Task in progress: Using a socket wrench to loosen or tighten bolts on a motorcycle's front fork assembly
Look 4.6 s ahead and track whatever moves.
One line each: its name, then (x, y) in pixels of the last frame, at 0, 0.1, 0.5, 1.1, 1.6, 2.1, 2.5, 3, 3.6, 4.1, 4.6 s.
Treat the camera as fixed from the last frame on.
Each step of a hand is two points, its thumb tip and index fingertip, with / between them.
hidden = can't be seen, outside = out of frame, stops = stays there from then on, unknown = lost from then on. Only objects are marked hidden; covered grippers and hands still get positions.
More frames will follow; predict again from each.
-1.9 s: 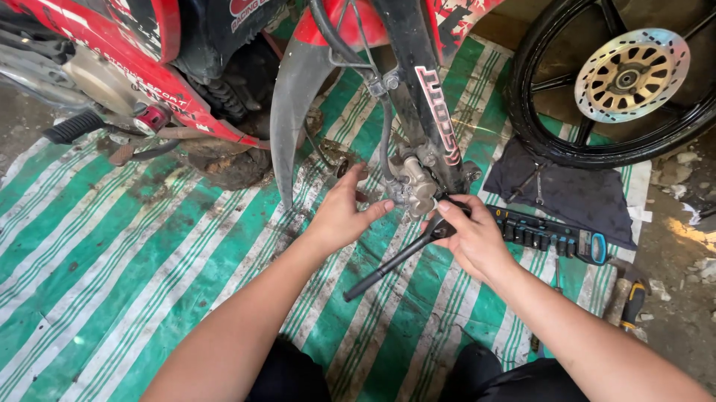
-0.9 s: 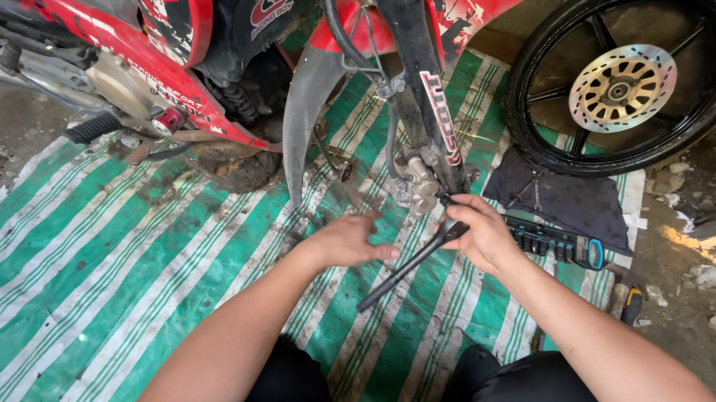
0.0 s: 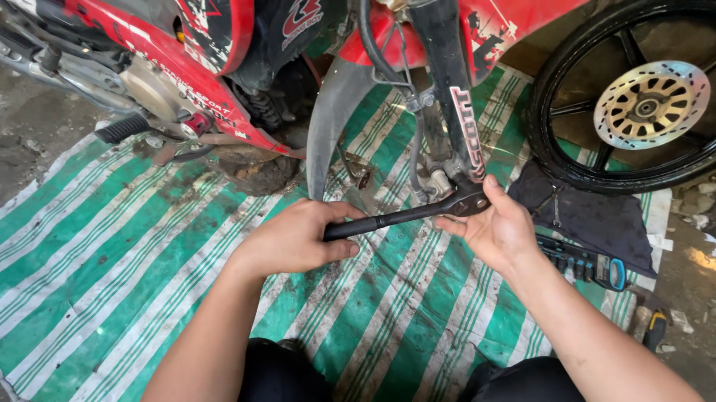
black ratchet socket wrench: (405, 216) (405, 217) (427, 227) (423, 238) (427, 229) (418, 248) (434, 255) (418, 221) (438, 254) (414, 222) (440, 257)
left hand: (351, 253)/(360, 228) (349, 253)/(362, 229) (368, 260)/(381, 239) (377, 254)/(382, 241) (386, 232)/(395, 218) (371, 272)/(372, 265) (404, 298)/(395, 286) (374, 228)/(368, 217) (407, 285)/(399, 282) (364, 232)/(357, 219) (416, 293)/(412, 283)
right hand: (494, 170)/(468, 176) (498, 171)/(469, 176) (517, 184)/(498, 178) (495, 216)/(483, 210) (496, 214)/(481, 212) (478, 216)/(475, 206) (467, 219)/(472, 204) (469, 203)/(472, 207) (472, 209)/(468, 222) (474, 208)/(467, 214) (471, 208)/(471, 215)

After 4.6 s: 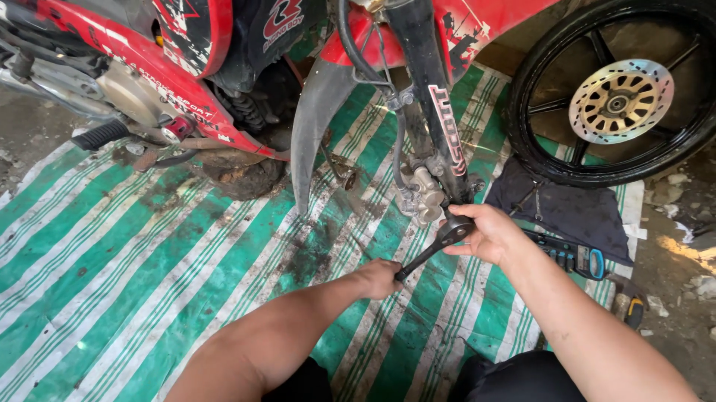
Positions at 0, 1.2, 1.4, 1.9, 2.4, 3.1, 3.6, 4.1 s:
black ratchet socket wrench: (424, 256) (410, 253) (424, 257) (399, 245) (416, 256) (396, 226) (424, 258) (397, 245)
left hand: (401, 292)/(398, 283) (371, 292)/(365, 280) (400, 291)/(393, 285) (361, 270)/(340, 265) (386, 294)/(381, 286) (345, 246)/(328, 224) (397, 295)/(390, 287) (359, 270)/(334, 257)

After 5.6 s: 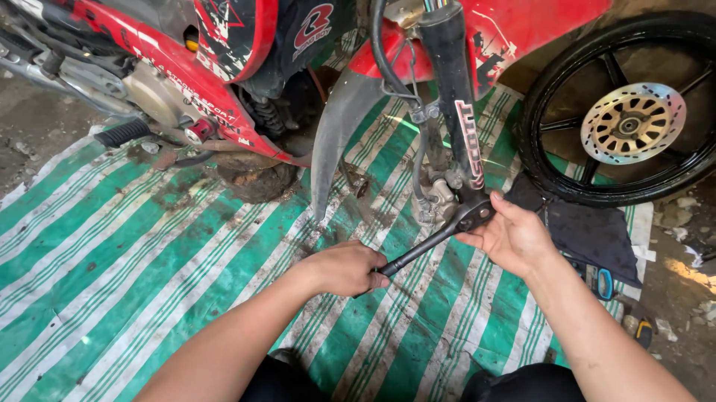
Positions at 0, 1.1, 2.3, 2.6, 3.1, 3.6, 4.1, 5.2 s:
black ratchet socket wrench: (422, 248) (406, 225) (402, 213) (433, 250) (419, 246) (425, 246) (422, 243) (409, 237)
left hand: (387, 280)/(371, 283) (358, 242)/(351, 234) (353, 220)/(344, 210) (408, 285)/(404, 276) (388, 284)/(372, 276) (398, 281)/(378, 278) (389, 277)/(372, 268) (372, 272)/(355, 256)
right hand: (500, 193)/(470, 199) (506, 197)/(479, 204) (494, 197)/(472, 190) (483, 200)/(471, 191) (485, 196)/(469, 191) (484, 198)/(467, 190) (496, 181)/(467, 192) (477, 183)/(459, 194)

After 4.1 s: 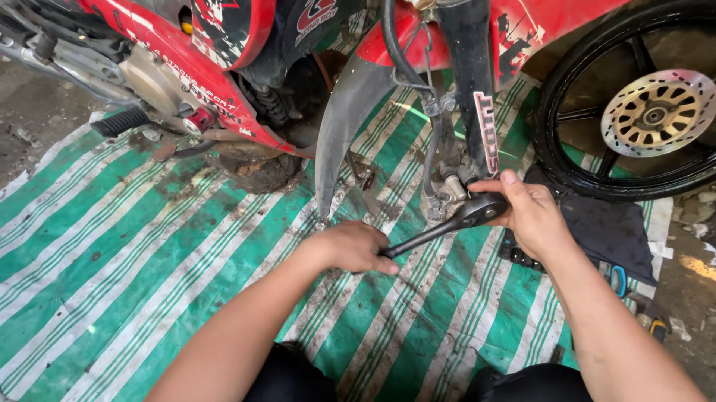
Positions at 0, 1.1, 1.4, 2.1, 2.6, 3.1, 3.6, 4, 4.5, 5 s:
black ratchet socket wrench: (430, 236) (417, 230) (416, 219) (429, 236) (415, 223) (441, 241) (401, 213) (448, 247) (433, 263) (425, 260)
left hand: (396, 271)/(378, 261) (379, 266)/(361, 249) (382, 254)/(358, 234) (401, 277)/(381, 266) (387, 265)/(349, 242) (422, 292)/(405, 278) (349, 239)/(327, 225) (431, 290)/(421, 280) (382, 294)/(375, 284) (378, 298)/(366, 288)
right hand: (509, 171)/(478, 183) (489, 173)/(469, 185) (490, 172)/(467, 187) (488, 170)/(466, 187) (488, 173)/(466, 189) (485, 171)/(464, 187) (488, 167)/(464, 183) (480, 181)/(463, 188) (502, 216)/(492, 223) (488, 218)/(489, 216)

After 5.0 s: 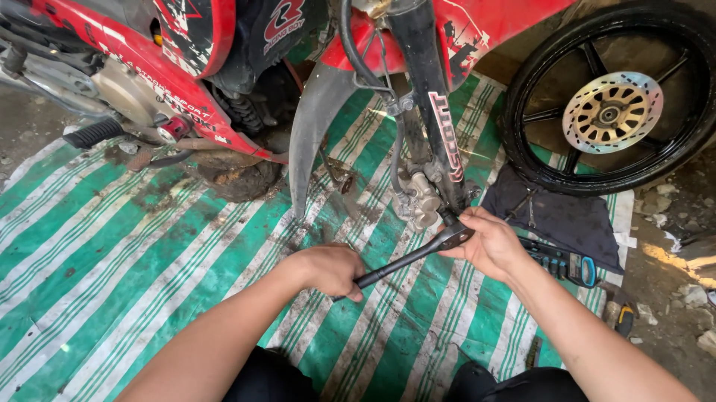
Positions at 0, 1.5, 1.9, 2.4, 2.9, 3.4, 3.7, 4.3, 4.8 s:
black ratchet socket wrench: (406, 260) (424, 265) (428, 260) (389, 238) (425, 262) (411, 260) (393, 234) (427, 267) (397, 251)
left hand: (360, 300)/(349, 290) (401, 313)/(392, 298) (421, 293)/(410, 286) (343, 253)/(329, 243) (407, 298)/(399, 291) (377, 300)/(365, 289) (355, 251)/(335, 242) (414, 310)/(407, 296) (358, 276)/(344, 272)
right hand: (466, 217)/(466, 215) (461, 204)/(443, 219) (447, 221)/(437, 216) (452, 201)/(436, 215) (452, 204)/(438, 217) (453, 197)/(435, 221) (461, 190)/(435, 218) (452, 198)/(437, 226) (451, 204)/(431, 220)

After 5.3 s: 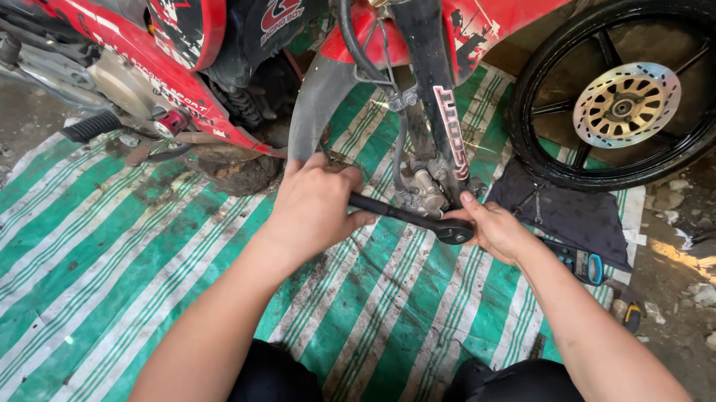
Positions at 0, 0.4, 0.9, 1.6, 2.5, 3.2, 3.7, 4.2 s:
black ratchet socket wrench: (405, 216) (412, 257) (425, 256) (406, 250) (399, 238) (414, 256) (413, 253) (404, 215)
left hand: (368, 223)/(354, 195) (369, 295)/(361, 284) (405, 287)/(393, 283) (370, 292)/(351, 275) (360, 252)/(338, 242) (386, 297)/(374, 282) (383, 293)/(371, 282) (371, 222)/(363, 191)
right hand: (466, 192)/(444, 215) (460, 192)/(442, 219) (458, 197)/(441, 215) (454, 200)/(442, 217) (453, 200)/(441, 214) (454, 211)/(445, 217) (449, 207)/(442, 213) (447, 205)/(440, 211)

